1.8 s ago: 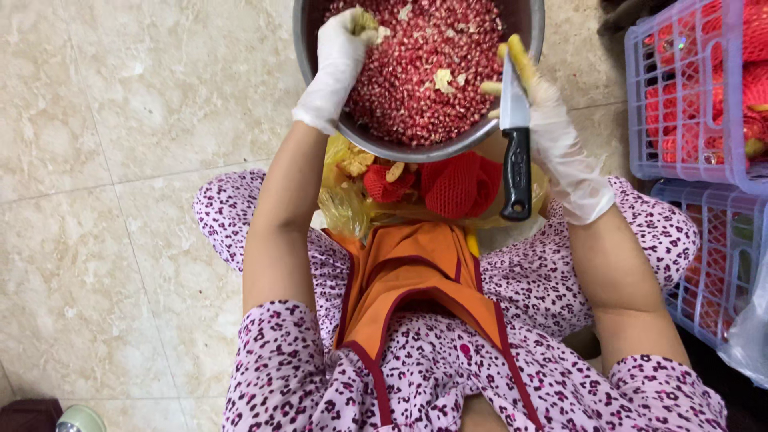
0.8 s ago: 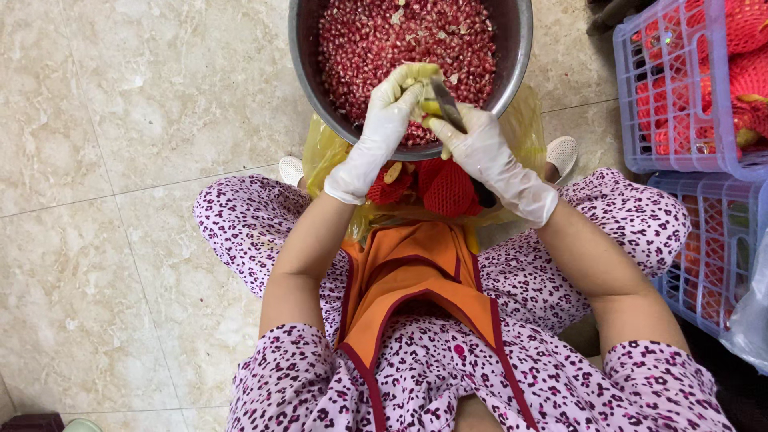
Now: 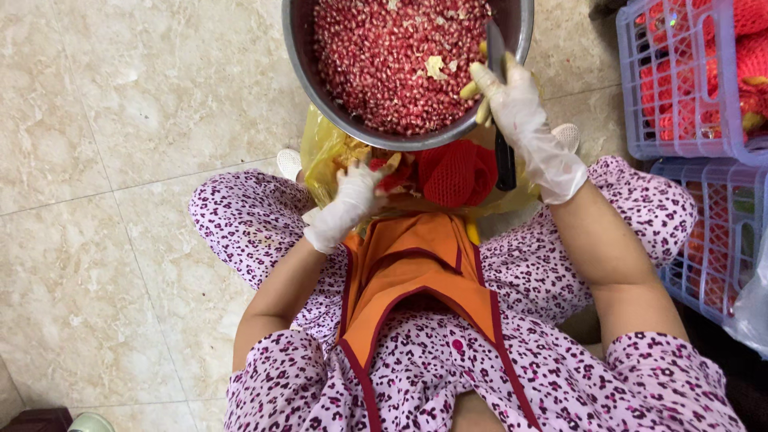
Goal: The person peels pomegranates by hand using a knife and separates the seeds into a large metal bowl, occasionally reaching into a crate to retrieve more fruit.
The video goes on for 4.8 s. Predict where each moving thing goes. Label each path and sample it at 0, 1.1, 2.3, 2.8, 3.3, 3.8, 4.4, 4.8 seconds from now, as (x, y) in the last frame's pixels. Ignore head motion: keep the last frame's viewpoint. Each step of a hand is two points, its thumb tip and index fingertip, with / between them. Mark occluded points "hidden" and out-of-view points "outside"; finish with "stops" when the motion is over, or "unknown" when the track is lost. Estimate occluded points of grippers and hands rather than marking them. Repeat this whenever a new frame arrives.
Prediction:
black-handled knife: (500, 108) (464, 127) (490, 118) (502, 100) (467, 118) (472, 113) stops
pale pomegranate membrane piece: (434, 67) (413, 70) hidden hidden hidden hidden hidden hidden
small pomegranate chunk with seeds: (392, 4) (392, 4) outside (380, 34) (429, 75) (440, 84) stops
left hand: (398, 197)/(398, 168) (416, 60)/(420, 52) (384, 12)/(388, 1) (390, 23)/(394, 12) (426, 81)/(425, 62) (432, 89)/(434, 78) stops
right hand: (478, 67)/(479, 53) (445, 85)/(445, 47) (487, 60)/(473, 42) (515, 41)/(479, 71) (435, 80)/(434, 64) (450, 69)/(443, 81) (450, 73)/(448, 86) (448, 82)/(446, 83)

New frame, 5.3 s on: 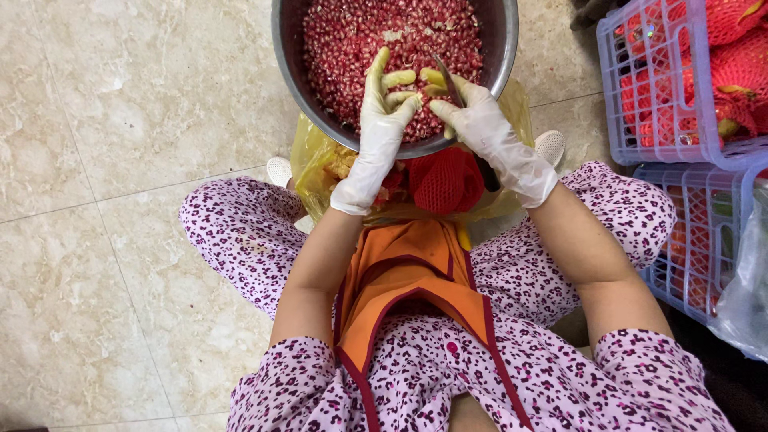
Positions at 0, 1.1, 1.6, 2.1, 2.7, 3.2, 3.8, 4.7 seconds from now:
black-handled knife: (466, 122) (485, 122) (504, 123) (505, 119) (504, 117) (505, 117) (502, 121) (500, 122)
left hand: (417, 102)/(384, 50) (377, 117)/(376, 107) (381, 26)/(380, 23) (404, 59)/(411, 60) (399, 18)/(403, 14) (412, 33)/(409, 37) outside outside
right hand: (431, 104)/(428, 83) (478, 66)/(457, 68) (490, 76)/(473, 73) (491, 77)/(472, 77) (486, 79)/(468, 80) (486, 80)/(470, 80) (484, 83)/(467, 84) (481, 87)/(465, 86)

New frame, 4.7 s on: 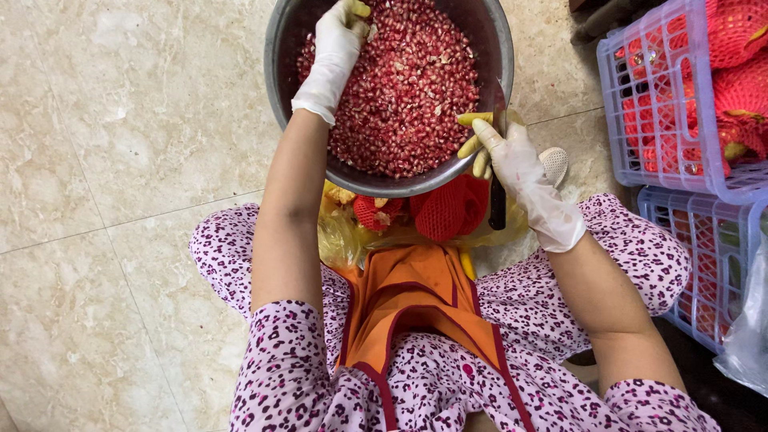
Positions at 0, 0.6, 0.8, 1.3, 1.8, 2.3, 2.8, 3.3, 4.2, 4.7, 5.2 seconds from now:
black-handled knife: (498, 154) (497, 153) (497, 153) (497, 152) (498, 150) (504, 147) (504, 149) (507, 143) (504, 141) (503, 138) (476, 86)
left hand: (364, 24)/(365, 14) (350, 14)/(354, 10) (360, 31)/(357, 24) (391, 50)/(401, 47) (394, 58)/(408, 57) (430, 44)/(435, 39) (424, 45)/(424, 39) (379, 63)/(398, 51) (421, 49)/(424, 57) (405, 28)/(402, 25) (385, 123)/(389, 129)
right hand: (479, 122)/(463, 120) (477, 122)/(461, 122) (478, 121)/(462, 121) (479, 119)/(462, 118) (482, 117)/(466, 116) (492, 113)/(474, 113) (493, 113)/(474, 113) (494, 111)/(475, 111) (490, 109)/(470, 110) (490, 104)/(470, 106) (459, 87)/(468, 69)

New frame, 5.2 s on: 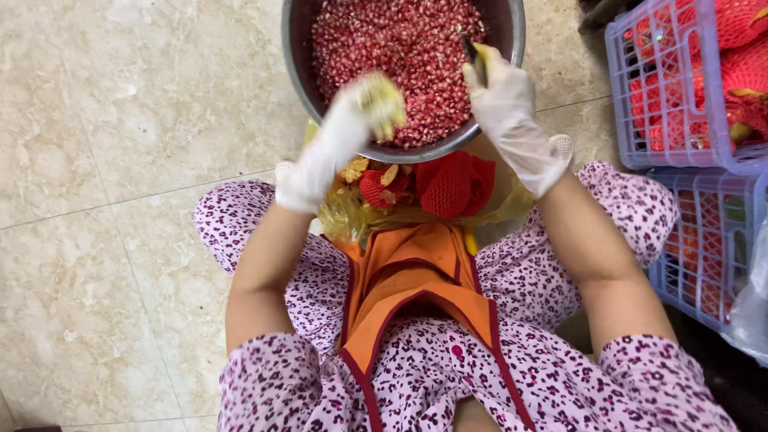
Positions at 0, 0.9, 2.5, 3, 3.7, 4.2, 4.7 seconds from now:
black-handled knife: (482, 70) (443, 89) (439, 89) (439, 89) (439, 89) (439, 89) (437, 96)
yellow-green pomegranate: hidden hidden hidden hidden (496, 50) (382, 91) (338, 74)
red foam fruit net: hidden hidden hidden hidden (533, 27) (448, 98) (390, 191)
left hand: (388, 105)/(392, 111) (382, 68)/(380, 58) (662, 88)/(659, 71) (658, 80)/(658, 72) (492, 91)/(460, 32) (340, 88)/(383, 78) (307, 87)/(329, 62)
right hand: (464, 68)/(474, 49) (426, 88)/(448, 35) unknown

